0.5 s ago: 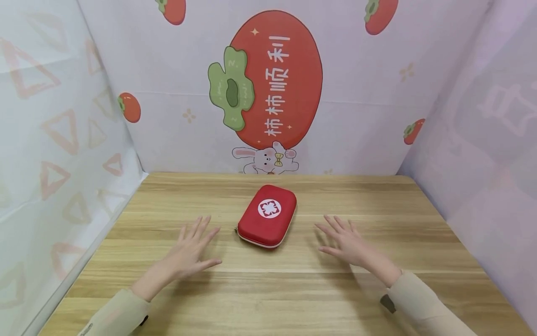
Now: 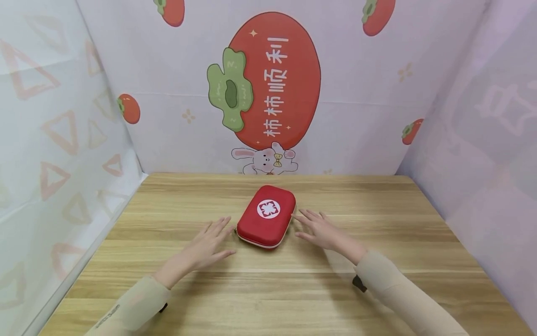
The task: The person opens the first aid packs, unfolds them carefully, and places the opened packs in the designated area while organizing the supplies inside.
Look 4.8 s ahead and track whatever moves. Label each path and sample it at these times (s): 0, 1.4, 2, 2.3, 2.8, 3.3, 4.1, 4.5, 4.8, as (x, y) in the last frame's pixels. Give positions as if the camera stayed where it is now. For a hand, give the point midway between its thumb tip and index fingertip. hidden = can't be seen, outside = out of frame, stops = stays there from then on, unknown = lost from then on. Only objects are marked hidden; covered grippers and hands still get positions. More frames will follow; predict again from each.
red zippered first aid case: (266, 217) (276, 232) (279, 246) (280, 248) (279, 248) (280, 248) (278, 246) (277, 244) (275, 238)
left hand: (234, 240) (251, 251) (250, 264) (251, 265) (243, 252) (241, 258) (237, 260) (237, 264) (243, 271)
right hand: (295, 226) (292, 241) (296, 257) (297, 259) (292, 258) (290, 259) (288, 256) (284, 255) (279, 250)

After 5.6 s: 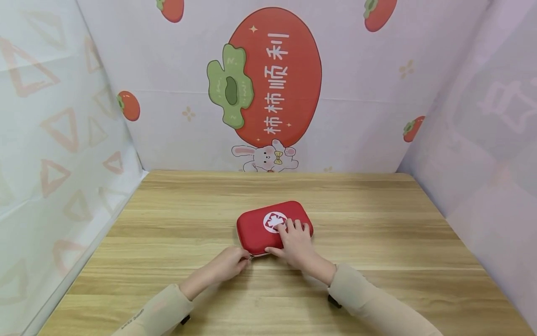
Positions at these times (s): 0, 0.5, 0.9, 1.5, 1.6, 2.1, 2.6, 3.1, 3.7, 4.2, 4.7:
red zippered first aid case: (274, 229) (275, 233) (270, 240) (268, 244) (268, 244) (267, 245) (266, 241) (266, 236) (266, 231) (266, 231) (271, 234)
left hand: (249, 266) (237, 255) (228, 240) (231, 226) (232, 225) (236, 221) (234, 234) (233, 250) (237, 267) (243, 271) (231, 255)
right hand: (272, 241) (277, 249) (281, 256) (280, 263) (279, 263) (275, 266) (272, 263) (268, 256) (266, 251) (266, 251) (272, 256)

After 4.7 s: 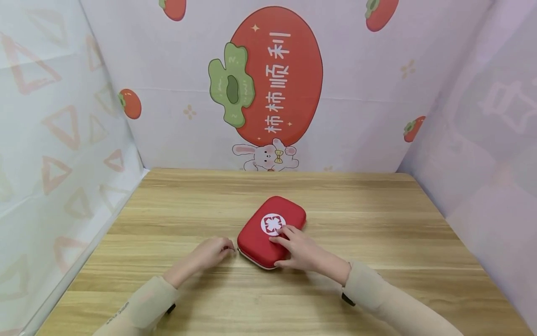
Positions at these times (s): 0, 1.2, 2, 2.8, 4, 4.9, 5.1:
left hand: (231, 253) (239, 226) (232, 252) (245, 268) (253, 219) (255, 229) (253, 232)
right hand: (272, 254) (274, 253) (272, 250) (272, 251) (315, 246) (311, 247) (306, 239)

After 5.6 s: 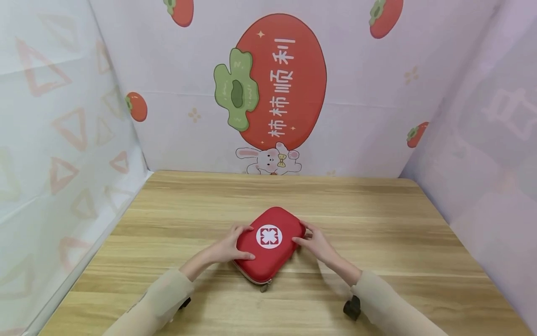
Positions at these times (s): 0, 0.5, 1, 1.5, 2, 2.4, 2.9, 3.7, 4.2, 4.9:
red zippered first aid case: (269, 245) (267, 248) (267, 248) (268, 246) (269, 243) (271, 244) (275, 245) (284, 246) (288, 246) (284, 248)
left hand: (254, 244) (251, 253) (251, 256) (245, 248) (252, 236) (266, 230) (282, 229) (251, 231) (243, 237) (234, 240)
right hand: (296, 231) (290, 227) (286, 224) (284, 231) (281, 245) (276, 252) (283, 259) (318, 260) (334, 254) (338, 254)

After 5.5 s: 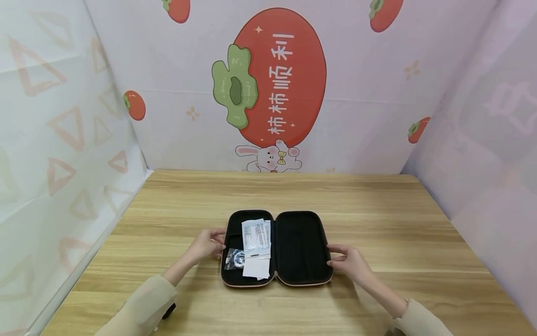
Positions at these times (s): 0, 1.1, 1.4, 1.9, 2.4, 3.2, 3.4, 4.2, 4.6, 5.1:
teal and white dressing packet: (254, 237) (254, 237) (254, 237) (254, 237) (261, 237) (262, 236) (263, 235) (272, 222) (280, 219) (294, 218)
right hand: (329, 257) (295, 244) (282, 244) (265, 245) (259, 247) (261, 246) (261, 244) (268, 224) (277, 216) (292, 211)

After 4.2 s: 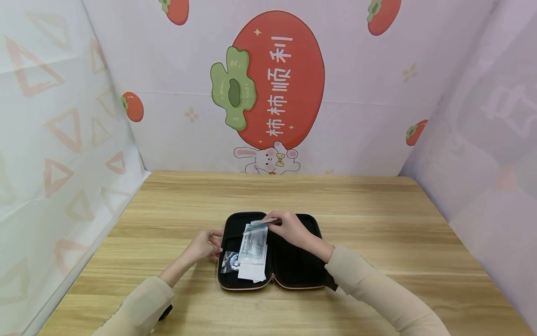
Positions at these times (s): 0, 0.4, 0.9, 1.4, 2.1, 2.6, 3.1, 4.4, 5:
teal and white dressing packet: (262, 223) (268, 219) (286, 220) (302, 224) (313, 229) (313, 233) (314, 237) (302, 237) (293, 238)
right hand: (265, 225) (273, 217) (289, 213) (305, 215) (318, 220) (319, 224) (318, 228) (311, 228) (300, 230)

